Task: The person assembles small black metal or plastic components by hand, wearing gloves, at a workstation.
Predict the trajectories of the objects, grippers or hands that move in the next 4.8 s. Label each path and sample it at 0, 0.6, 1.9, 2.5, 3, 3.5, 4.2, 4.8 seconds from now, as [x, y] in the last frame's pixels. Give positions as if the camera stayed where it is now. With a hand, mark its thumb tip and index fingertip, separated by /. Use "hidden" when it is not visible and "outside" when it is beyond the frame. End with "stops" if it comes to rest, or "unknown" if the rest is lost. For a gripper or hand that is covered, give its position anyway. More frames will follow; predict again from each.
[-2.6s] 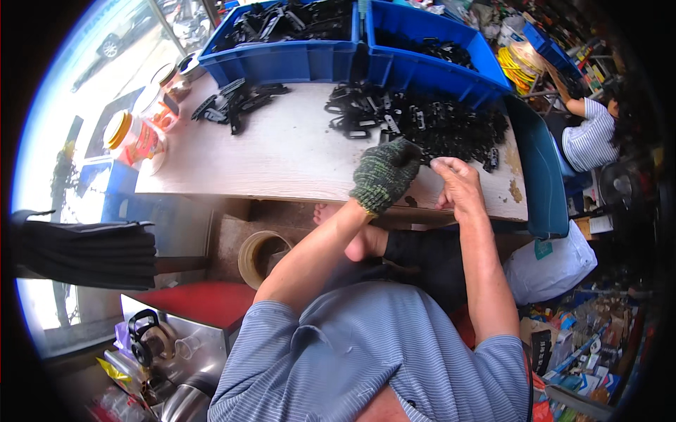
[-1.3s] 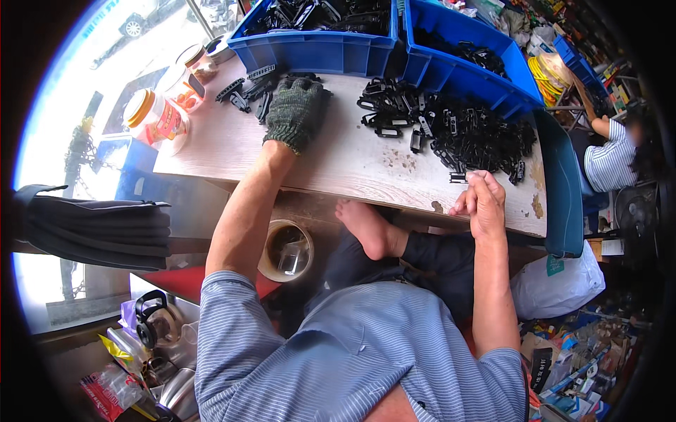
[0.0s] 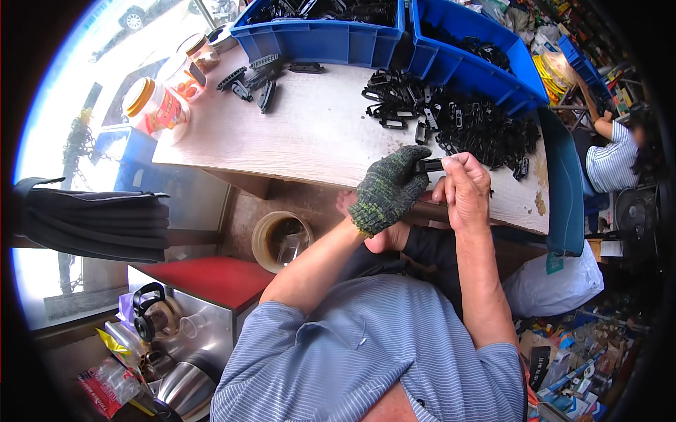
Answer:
long black plastic latch body: [420, 167] [412, 161] [411, 144] [427, 163] [442, 164] [439, 176] [581, 162] hidden
left hand: [421, 178]/[423, 154] [409, 162]/[406, 152] [417, 154]/[411, 140] [429, 176]/[425, 165] [434, 179]/[434, 162] [428, 167]/[429, 172] [434, 182]/[433, 163] [433, 183]/[431, 163]
right hand: [446, 158]/[447, 166] [431, 148]/[433, 155] [451, 155]/[448, 160] [455, 159]/[453, 162] [453, 164]/[450, 167] [445, 171]/[445, 191] [591, 174]/[575, 174] [524, 142]/[527, 150]

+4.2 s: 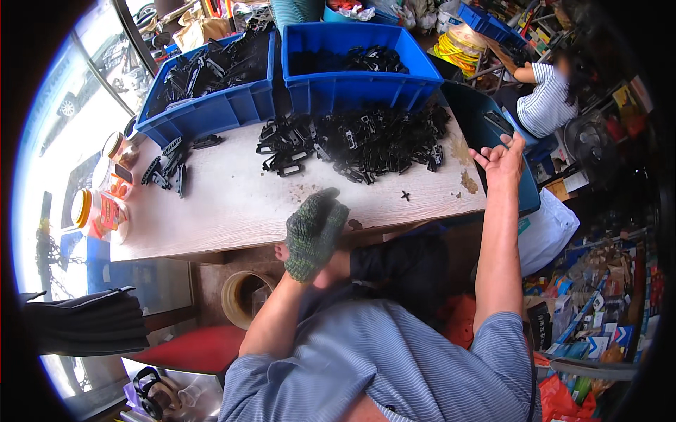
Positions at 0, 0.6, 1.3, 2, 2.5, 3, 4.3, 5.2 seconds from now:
black latch piece: hidden hidden [442, 113] [442, 115] [444, 122] [450, 140] [453, 142] hidden
left hand: [342, 210]/[336, 193] [343, 210]/[336, 193] [343, 212]/[336, 197] [345, 216]/[337, 201] [348, 216]/[342, 199] [347, 213]/[340, 196] [348, 214]/[342, 195] [359, 191]/[355, 170]
right hand: [513, 130]/[496, 137] [437, 128]/[443, 134] [485, 125]/[482, 137] [437, 120]/[445, 113] [444, 122]/[448, 124] [453, 135]/[455, 140] [453, 144]/[455, 148] [374, 182]/[379, 194]

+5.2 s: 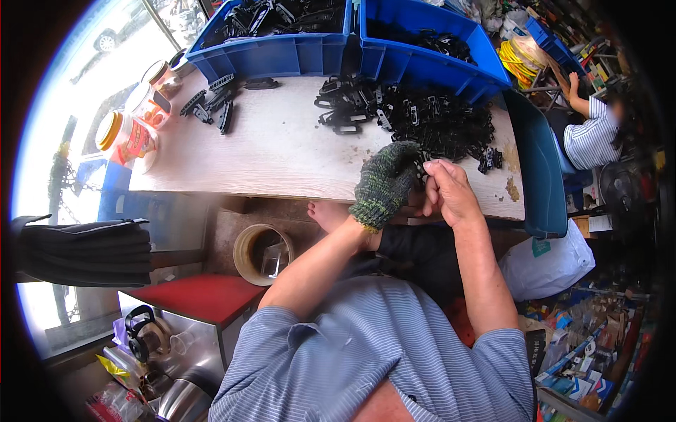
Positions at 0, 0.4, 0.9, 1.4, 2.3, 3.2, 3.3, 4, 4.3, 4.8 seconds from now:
small black metal clip: [421, 167] [414, 165] [414, 176] [412, 174] [414, 174] [391, 170] [391, 171] hidden hidden hidden
long black plastic latch body: [226, 117] [226, 117] [226, 117] [224, 112] [300, 132] [380, 173] [381, 173] [317, 152] [321, 149] [332, 140]
black slotted latch frame: hidden hidden hidden hidden hidden hidden hidden [350, 127] [353, 130] [356, 161]
left hand: [410, 168]/[411, 147] [406, 171]/[412, 147] [409, 182]/[408, 169] [223, 107]/[217, 117] [291, 135]/[287, 131] [385, 182]/[381, 159] [388, 182]/[385, 157] [323, 159]/[313, 145] [326, 162]/[316, 143] [346, 152]/[335, 129]
right hand: [428, 163]/[429, 176] [423, 160]/[422, 172] [419, 163]/[418, 173] [424, 162]/[422, 169] [424, 163]/[424, 169] [403, 163]/[404, 171] [402, 164]/[403, 171] [359, 135]/[365, 125] [355, 135]/[359, 136] [358, 157]/[355, 163]

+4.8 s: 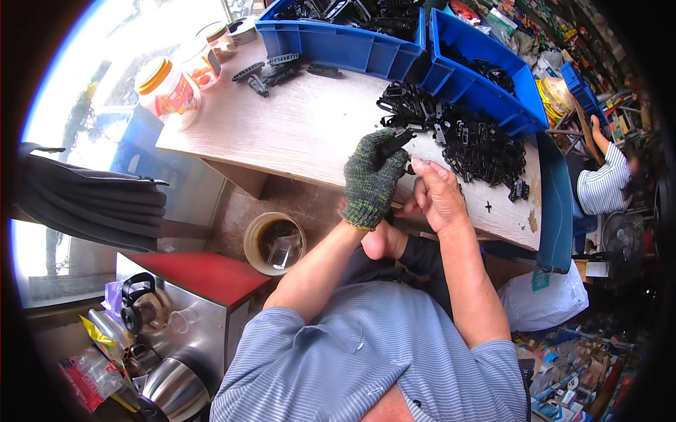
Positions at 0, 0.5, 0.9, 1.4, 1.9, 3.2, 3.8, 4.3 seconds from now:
long black plastic latch body: [396, 142] [410, 160] [418, 171] [433, 191] [520, 205] hidden hidden hidden
black slotted latch frame: [411, 168] [428, 166] [426, 174] hidden hidden hidden hidden hidden
long black plastic latch body: [323, 72] [323, 72] [323, 72] [323, 72] [323, 72] [317, 71] [337, 104] [439, 180]
small black metal clip: hidden hidden hidden hidden hidden [455, 196] [459, 194] [456, 179]
left hand: [407, 157]/[399, 133] [407, 173]/[404, 150] [416, 182]/[415, 162] [421, 188]/[423, 183] [468, 209]/[461, 188] [357, 79]/[338, 65] [335, 108]/[328, 104] [433, 192]/[433, 169]
right hand: [414, 164]/[408, 170] [442, 156]/[438, 165] [435, 163]/[436, 173] [434, 183]/[432, 195] [535, 207]/[526, 223] [467, 190]/[465, 195] [472, 189]/[468, 196] [469, 175]/[467, 179]

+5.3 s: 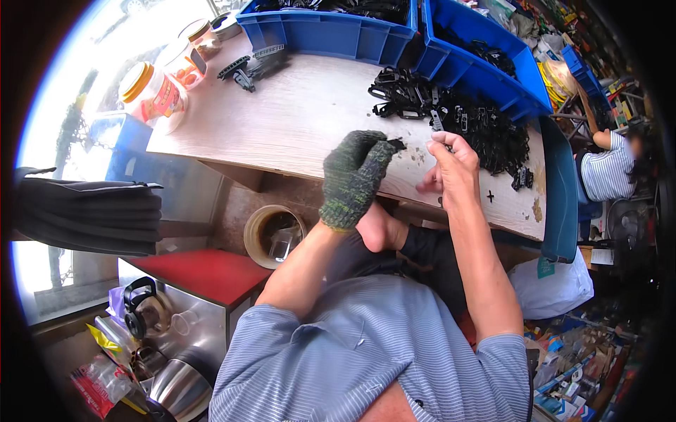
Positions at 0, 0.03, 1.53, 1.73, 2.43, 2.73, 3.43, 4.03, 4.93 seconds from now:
long black plastic latch body: [391, 146] [387, 141] [406, 145] [419, 155] [427, 165] [440, 182] [552, 190] hidden hidden
black slotted latch frame: [446, 146] [442, 143] [430, 151] [432, 159] hidden hidden hidden hidden hidden
left hand: [389, 151]/[385, 141] [383, 147]/[378, 137] [407, 156]/[402, 135] [411, 165]/[412, 144] [413, 164]/[413, 158] [424, 177]/[425, 173] [430, 182]/[431, 167] [446, 179]/[448, 167] [441, 179]/[453, 148]
right hand: [430, 144]/[432, 141] [427, 141]/[429, 135] [443, 143]/[445, 159] [438, 149]/[441, 163] [429, 157]/[431, 173] [435, 171]/[439, 188] [562, 197]/[552, 199] [472, 168]/[469, 171] [460, 167]/[457, 174]

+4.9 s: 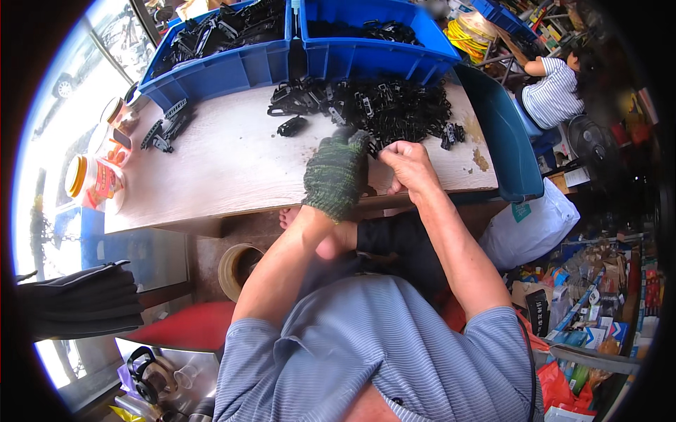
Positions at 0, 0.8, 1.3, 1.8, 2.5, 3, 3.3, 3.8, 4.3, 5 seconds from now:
teal plastic tub: [501, 132] [501, 132] [500, 140] [503, 152] [506, 156] [508, 155] [510, 155] [507, 144] stops
small black metal clip: hidden [358, 147] [361, 148] [361, 148] [361, 148] [361, 148] [361, 148] [347, 160] [393, 179] [394, 169]
left hand: [365, 168]/[366, 135] [349, 157]/[342, 142] [335, 159]/[332, 137] [335, 162]/[336, 145] [337, 159]/[337, 145] [337, 158]/[336, 142] [338, 156]/[335, 138] [333, 156]/[329, 146] [382, 179]/[378, 164] [173, 146]/[171, 137]
right hand: [381, 150]/[381, 158] [484, 147]/[478, 148] [512, 184]/[507, 199] [498, 199]/[494, 206] [485, 205]/[485, 212] [484, 204]/[483, 209] [487, 197]/[486, 204] [491, 209]/[478, 215] [403, 180]/[399, 183] [407, 163]/[407, 171]

